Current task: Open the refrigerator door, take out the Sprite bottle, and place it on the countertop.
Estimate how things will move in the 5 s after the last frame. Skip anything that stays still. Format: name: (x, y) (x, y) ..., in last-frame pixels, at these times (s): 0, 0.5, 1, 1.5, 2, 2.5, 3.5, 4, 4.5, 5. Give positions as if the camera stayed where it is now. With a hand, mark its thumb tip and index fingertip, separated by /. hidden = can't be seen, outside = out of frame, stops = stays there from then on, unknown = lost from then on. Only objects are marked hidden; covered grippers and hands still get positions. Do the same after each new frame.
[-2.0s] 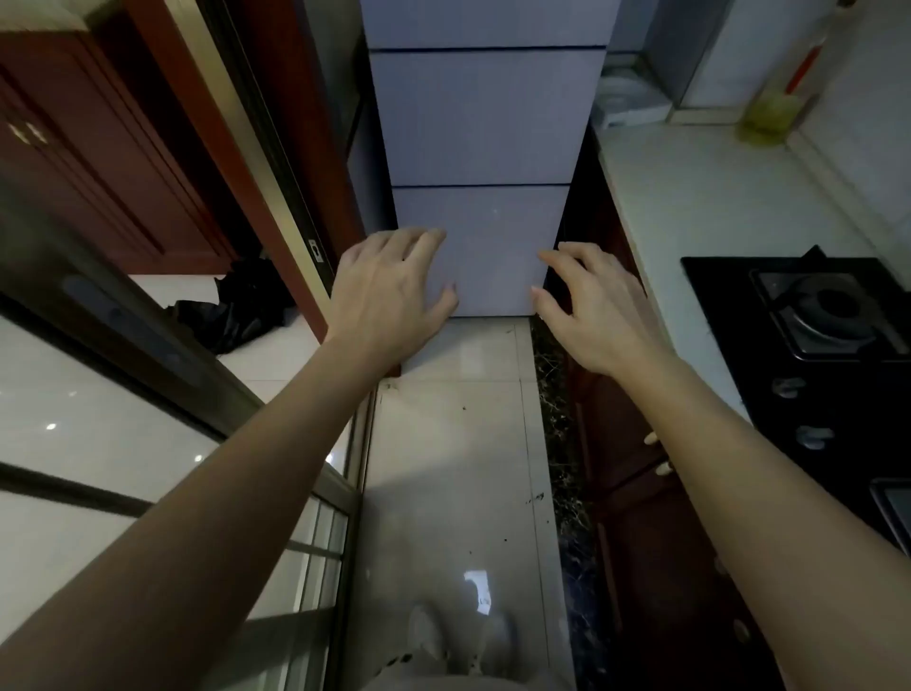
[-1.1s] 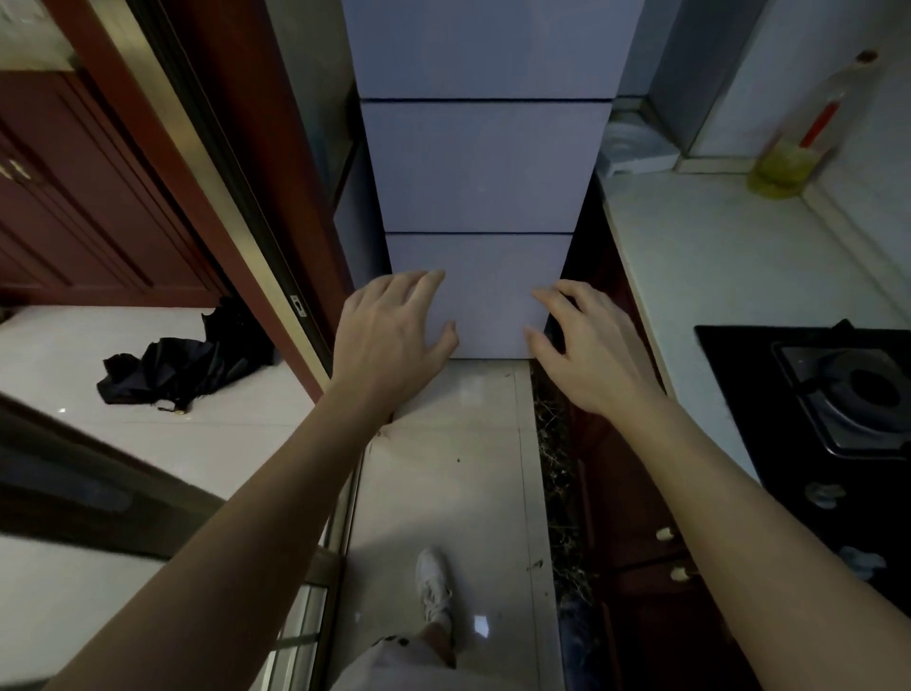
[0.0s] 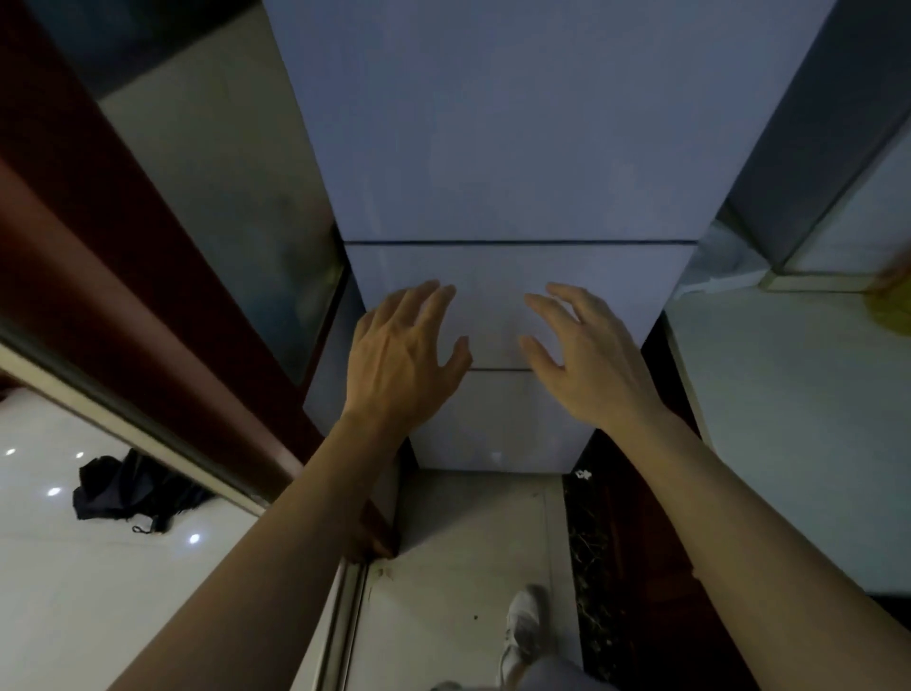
white upper refrigerator door: (534, 107) (534, 107) (534, 107) outside outside outside outside outside stops
left hand: (464, 336)/(443, 285) (451, 158)/(419, 112) (346, 19)/outside outside outside (340, 53)/outside (404, 219)/(400, 150) (463, 76)/outside outside outside
right hand: (527, 338)/(535, 299) (517, 154)/(516, 104) (400, 0)/outside outside (411, 35)/outside (421, 75)/outside (551, 443)/(535, 402) (564, 198)/(578, 144) (545, 38)/(566, 1) (562, 6)/outside

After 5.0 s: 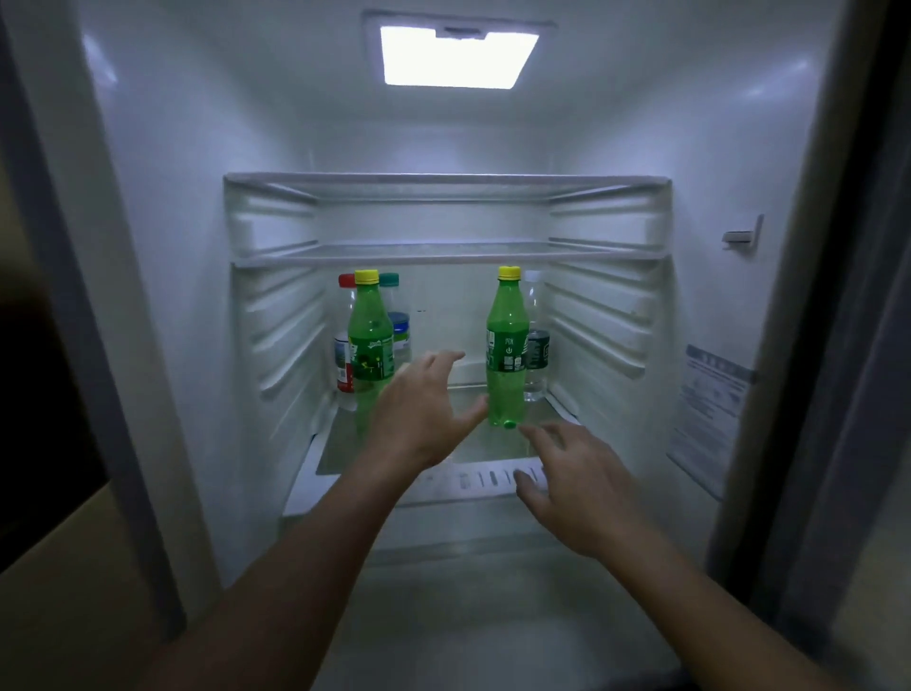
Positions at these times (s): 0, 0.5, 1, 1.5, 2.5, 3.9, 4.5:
green Sprite bottle with yellow cap: (507, 349) (507, 349) (508, 350) (487, 350) (536, 480) hidden hidden
left hand: (488, 393)/(462, 345) (508, 337)/(477, 306) (525, 340)/(501, 322) (509, 339)/(486, 323) (607, 481)/(536, 424) unknown
right hand: (516, 471)/(521, 426) (514, 420)/(533, 391) (496, 416)/(508, 402) (474, 425)/(488, 407) (528, 645)/(532, 584) unknown

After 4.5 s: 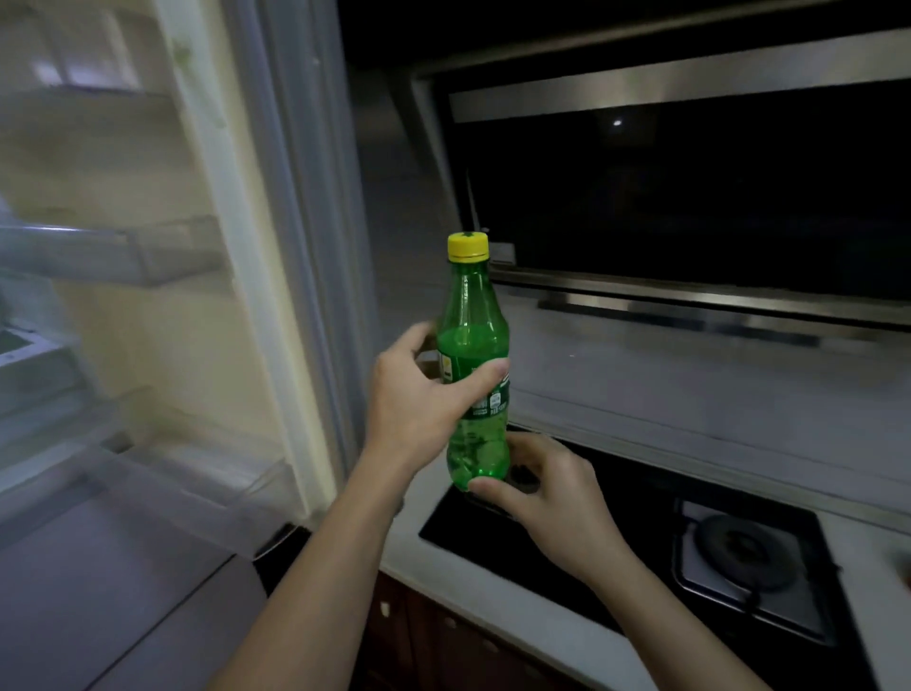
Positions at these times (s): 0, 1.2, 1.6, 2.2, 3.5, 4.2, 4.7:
green Sprite bottle with yellow cap: (474, 366) outside hidden hidden outside outside outside
left hand: (503, 368)/(470, 341) outside unknown
right hand: (469, 487)/(482, 445) outside outside unknown

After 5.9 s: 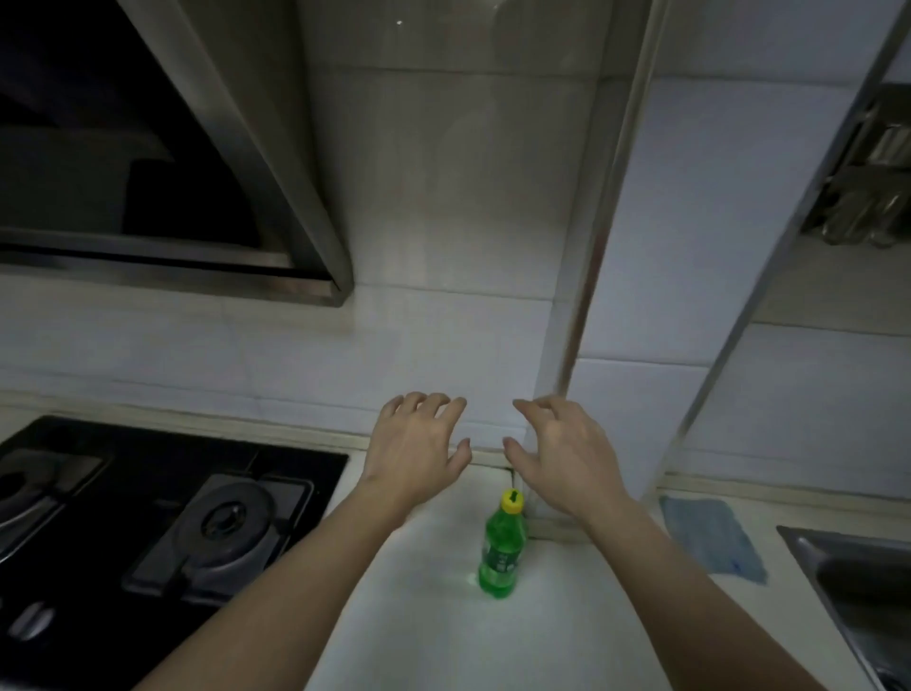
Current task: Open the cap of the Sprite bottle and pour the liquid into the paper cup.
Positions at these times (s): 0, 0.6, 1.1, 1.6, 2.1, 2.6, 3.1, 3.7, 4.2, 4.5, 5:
left hand: (462, 446)/(453, 414) (315, 534)/(283, 493) outside unknown
right hand: (509, 443)/(521, 414) (348, 529)/(347, 479) outside outside unknown

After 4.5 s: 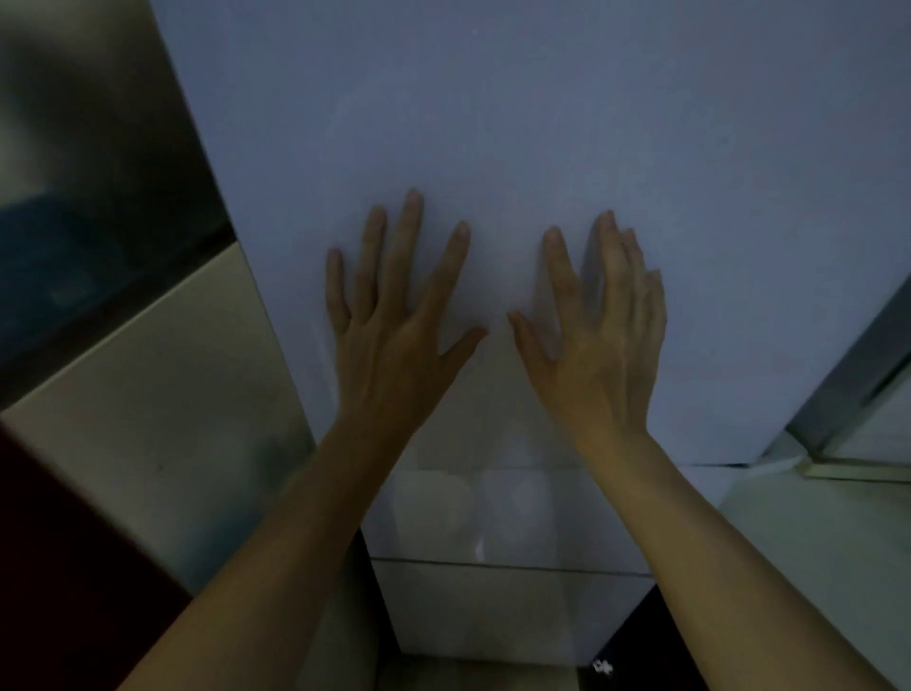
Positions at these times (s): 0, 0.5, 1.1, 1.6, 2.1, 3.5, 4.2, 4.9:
white upper refrigerator door: (555, 228) (563, 215) (532, 253) (532, 253) (532, 253) hidden hidden hidden
left hand: (478, 318)/(445, 231) (486, 328)/(457, 241) (592, 506)/(592, 446) (883, 624)/(883, 563) outside unknown
right hand: (525, 305)/(566, 236) (529, 305)/(562, 234) (649, 528)/(666, 477) outside outside unknown

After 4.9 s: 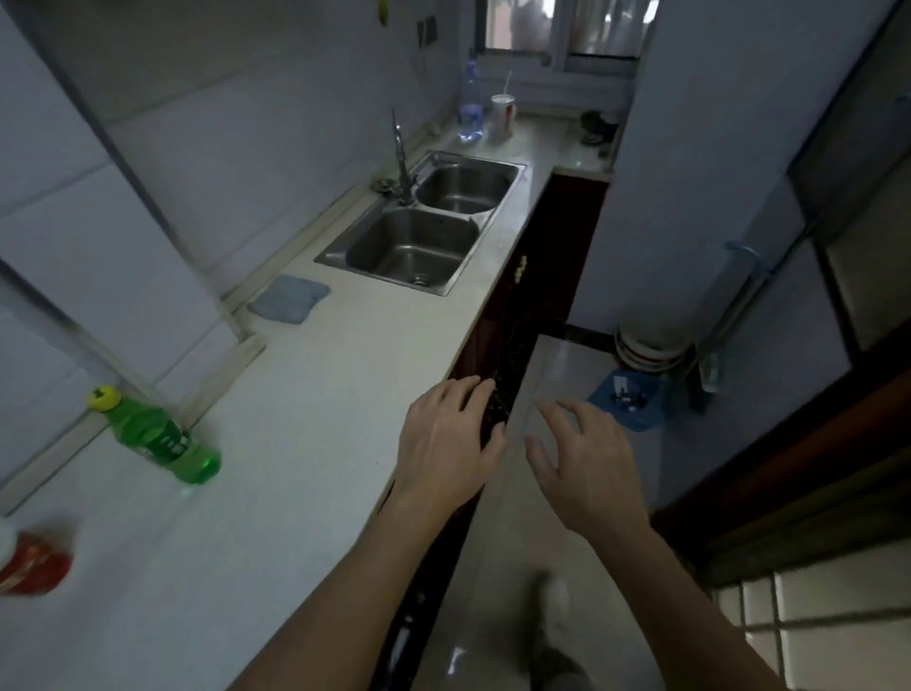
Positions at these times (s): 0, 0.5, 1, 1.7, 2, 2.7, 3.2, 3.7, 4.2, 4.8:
red and white paper cup: (26, 560) (26, 560) (26, 560) (26, 560) (26, 560) outside outside (192, 487) (288, 480) (288, 486)
left hand: (496, 426)/(482, 387) (460, 316)/(439, 300) (348, 356)/(317, 351) (106, 517)/(59, 525) (13, 579)/outside (29, 555)/outside (27, 536)/outside (232, 471)/(162, 490) (317, 468)/(259, 473) (285, 502)/(219, 503)
right hand: (534, 436)/(546, 407) (475, 310)/(472, 294) (359, 339)/(342, 327) (178, 499)/(158, 486) (111, 552)/(92, 524) (52, 582)/(42, 551) (50, 566)/(35, 539) (244, 505)/(234, 479) (338, 498)/(326, 475) (312, 444)/(286, 430)

